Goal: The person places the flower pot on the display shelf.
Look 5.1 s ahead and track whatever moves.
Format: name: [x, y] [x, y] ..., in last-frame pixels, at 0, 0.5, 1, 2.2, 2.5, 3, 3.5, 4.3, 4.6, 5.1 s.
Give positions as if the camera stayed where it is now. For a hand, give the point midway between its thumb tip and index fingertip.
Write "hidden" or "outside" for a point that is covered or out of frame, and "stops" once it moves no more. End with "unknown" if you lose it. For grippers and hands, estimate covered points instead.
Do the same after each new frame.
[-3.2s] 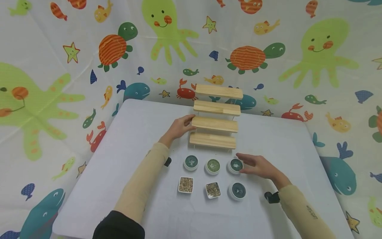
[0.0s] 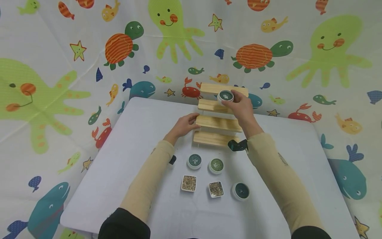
round white pot with teal succulent: [226, 97] [223, 87] [220, 86] stops
right hand: [224, 95] [222, 85] [219, 84] [227, 99] [227, 109] [223, 126] [220, 139] [218, 149] [218, 154] [213, 163]

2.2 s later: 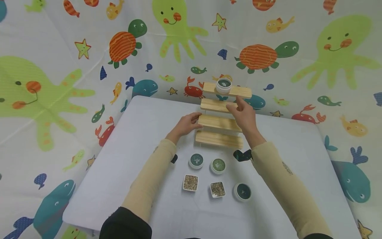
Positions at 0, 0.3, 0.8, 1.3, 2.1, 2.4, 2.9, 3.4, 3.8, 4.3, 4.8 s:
round white pot with light green succulent: [218, 166] [218, 166] [218, 166] [218, 166] [218, 166] [218, 166] [218, 166] [218, 166] [218, 165] [218, 163] [222, 143]
right hand: [229, 99] [229, 110] [224, 127] [221, 140] [219, 150] [218, 155] [214, 164] [214, 166] [215, 166] [214, 162] [219, 143]

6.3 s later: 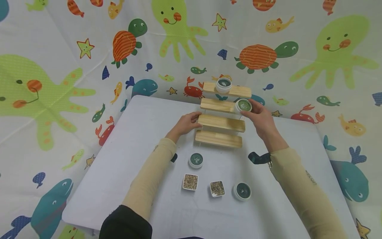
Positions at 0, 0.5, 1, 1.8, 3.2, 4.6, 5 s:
round white pot with light green succulent: [243, 106] [245, 99] [244, 94] [242, 89] [243, 86] stops
right hand: [242, 105] [245, 96] [244, 91] [243, 86] [250, 96] [250, 138] [249, 156]

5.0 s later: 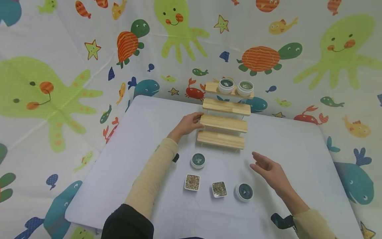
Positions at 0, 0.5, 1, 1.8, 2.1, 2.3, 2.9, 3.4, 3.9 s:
round white pot with dark green succulent: [244, 192] [244, 192] [244, 192] [244, 187] [244, 173] [243, 163] [241, 144] [238, 130] [231, 117]
right hand: [249, 160] [244, 176] [242, 189] [241, 187] [241, 173] [240, 164] [239, 143] [237, 129] [230, 115]

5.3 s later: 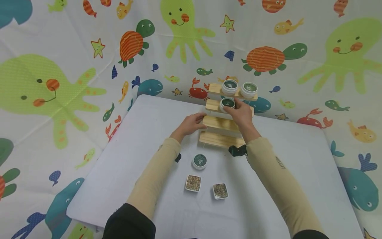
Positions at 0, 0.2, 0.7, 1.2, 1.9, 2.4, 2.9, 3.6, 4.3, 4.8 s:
right hand: [227, 101] [226, 101] [227, 103] [233, 114] [232, 141] [231, 158] [224, 173] [217, 187] [217, 189] [218, 185]

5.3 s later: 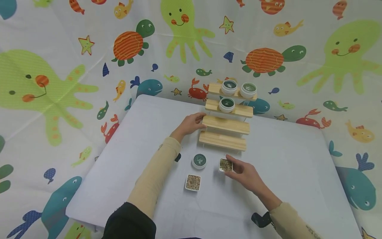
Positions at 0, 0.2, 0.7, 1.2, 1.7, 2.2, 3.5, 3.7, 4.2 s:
square white pot with gravel and small plant: [226, 166] [229, 156] [240, 136] [246, 123] [247, 112] [246, 108] stops
right hand: [223, 165] [226, 155] [237, 135] [244, 120] [246, 110] [245, 106] [250, 117] [247, 123] [227, 137]

